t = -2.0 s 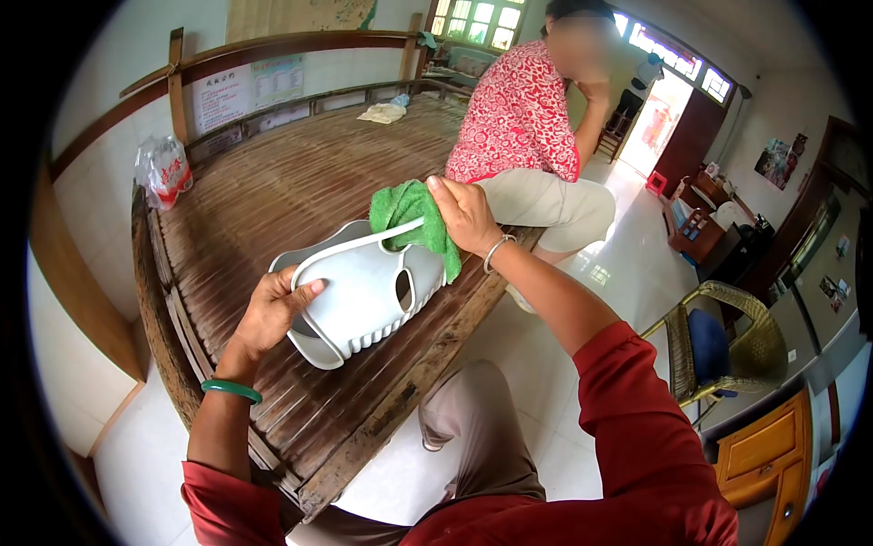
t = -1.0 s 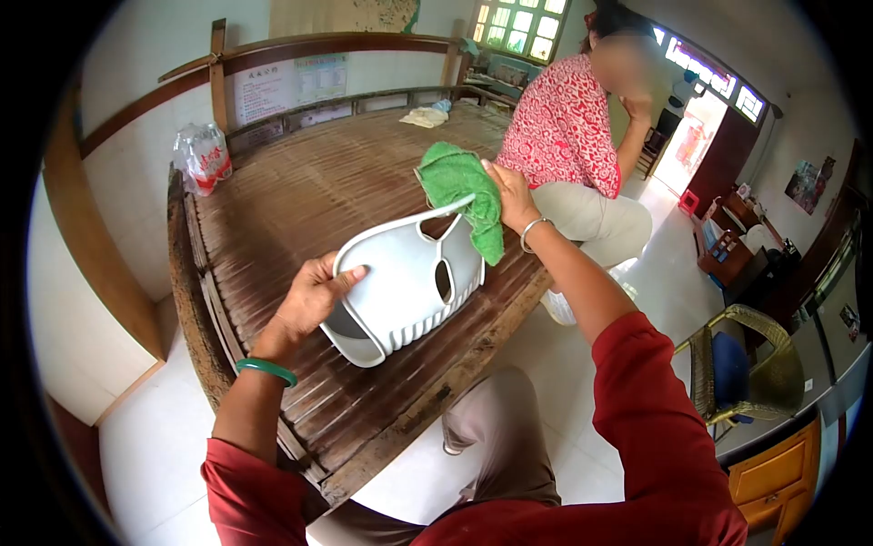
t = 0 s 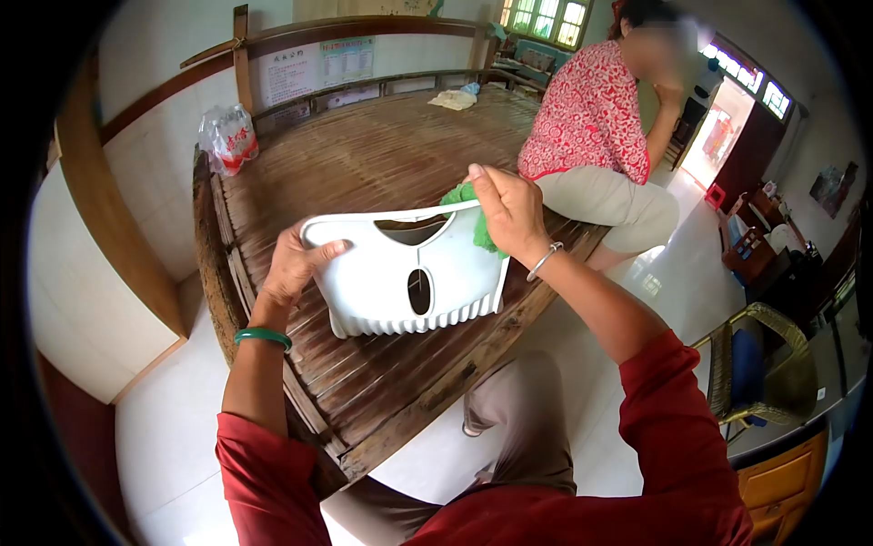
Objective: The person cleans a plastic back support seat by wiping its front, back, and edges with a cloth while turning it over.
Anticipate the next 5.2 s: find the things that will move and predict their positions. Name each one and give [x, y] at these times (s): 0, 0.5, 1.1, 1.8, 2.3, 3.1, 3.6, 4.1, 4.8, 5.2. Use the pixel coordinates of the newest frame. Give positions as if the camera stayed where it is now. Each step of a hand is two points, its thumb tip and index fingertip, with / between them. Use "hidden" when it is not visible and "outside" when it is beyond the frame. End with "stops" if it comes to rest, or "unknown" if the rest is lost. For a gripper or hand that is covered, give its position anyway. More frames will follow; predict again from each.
white plastic back support seat: [406, 273] [405, 283] [408, 281] [438, 261] [409, 271] [372, 269] [375, 254] [372, 238] [377, 226] [380, 227]
green cloth: [472, 212] [459, 234] [414, 219] [457, 311] [488, 277] [401, 265] [428, 310] [447, 215] [436, 293] [473, 273]
left hand: [349, 244]/[346, 225] [400, 254]/[384, 221] [407, 240]/[373, 234] [418, 238]/[386, 233] [386, 232]/[352, 237] [389, 219]/[353, 223] [373, 221]/[335, 228] [373, 196]/[336, 202] [354, 178]/[325, 187] [358, 179]/[322, 189]
right hand: [474, 170]/[483, 193] [467, 201]/[473, 218] [423, 205]/[437, 210] [483, 266]/[469, 283] [530, 258]/[504, 252] [413, 276]/[407, 264] [440, 312]/[433, 297] [463, 218]/[460, 192] [447, 288]/[443, 283] [487, 253]/[486, 240]

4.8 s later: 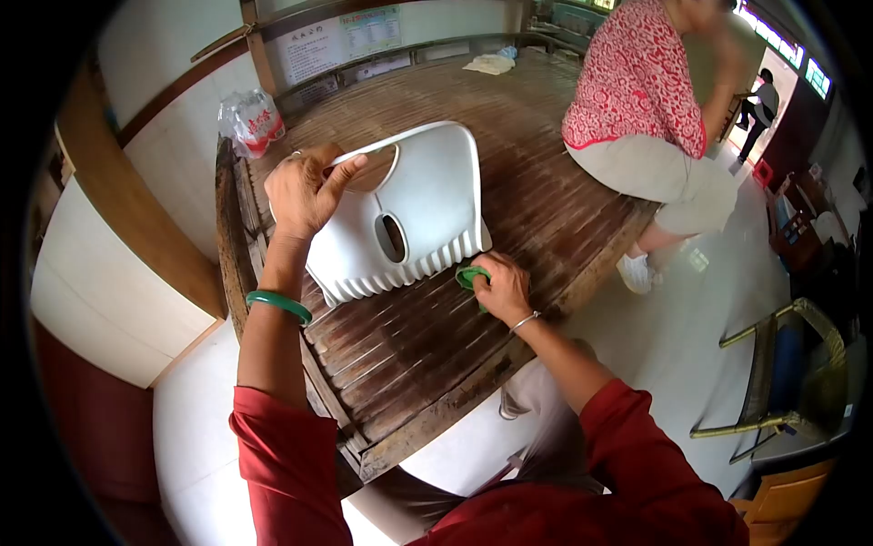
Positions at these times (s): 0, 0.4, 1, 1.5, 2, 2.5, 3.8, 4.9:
white plastic back support seat: [396, 212] [397, 213] [388, 218] [396, 217] [408, 231] [442, 270] [430, 261] [389, 253]
green cloth: [471, 278] [511, 257] [475, 198] [500, 290] [519, 214] [521, 250] [506, 268] [434, 222]
left hand: [364, 159]/[334, 171] [367, 160]/[331, 174] [374, 172]/[341, 180] [378, 167]/[339, 179] [357, 191]/[329, 185] [407, 204]/[381, 199] [417, 195]/[384, 214] [380, 188]/[355, 214]
right hand: [482, 273]/[478, 267] [527, 234]/[526, 219] [484, 198]/[476, 175] [494, 265]/[484, 256] [524, 195]/[512, 158] [519, 204]/[519, 210] [509, 267]/[506, 258] [440, 203]/[448, 169]

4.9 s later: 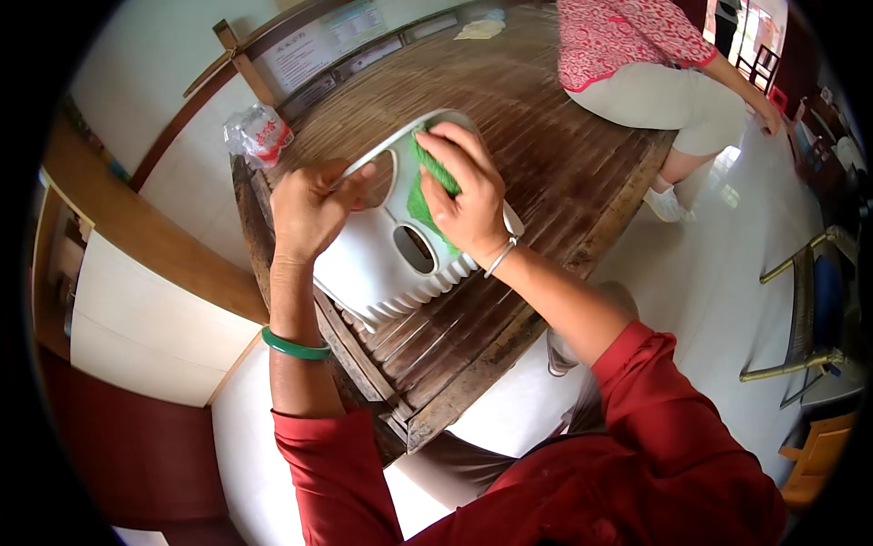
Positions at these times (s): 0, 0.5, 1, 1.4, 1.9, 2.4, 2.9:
green cloth: [430, 184] [426, 224] [420, 206] [445, 213] [456, 259] [481, 171] [509, 281]
left hand: [374, 164]/[359, 192] [376, 168]/[357, 195] [374, 173]/[356, 196] [377, 167]/[360, 190] [383, 166]/[361, 191] [375, 167]/[355, 193] [360, 170]/[341, 189]
right hand: [433, 166]/[431, 132] [439, 234]/[421, 212] [430, 214]/[413, 188] [460, 202]/[442, 181] [460, 254]/[450, 247] [500, 158]/[485, 136] [506, 257]/[491, 253]

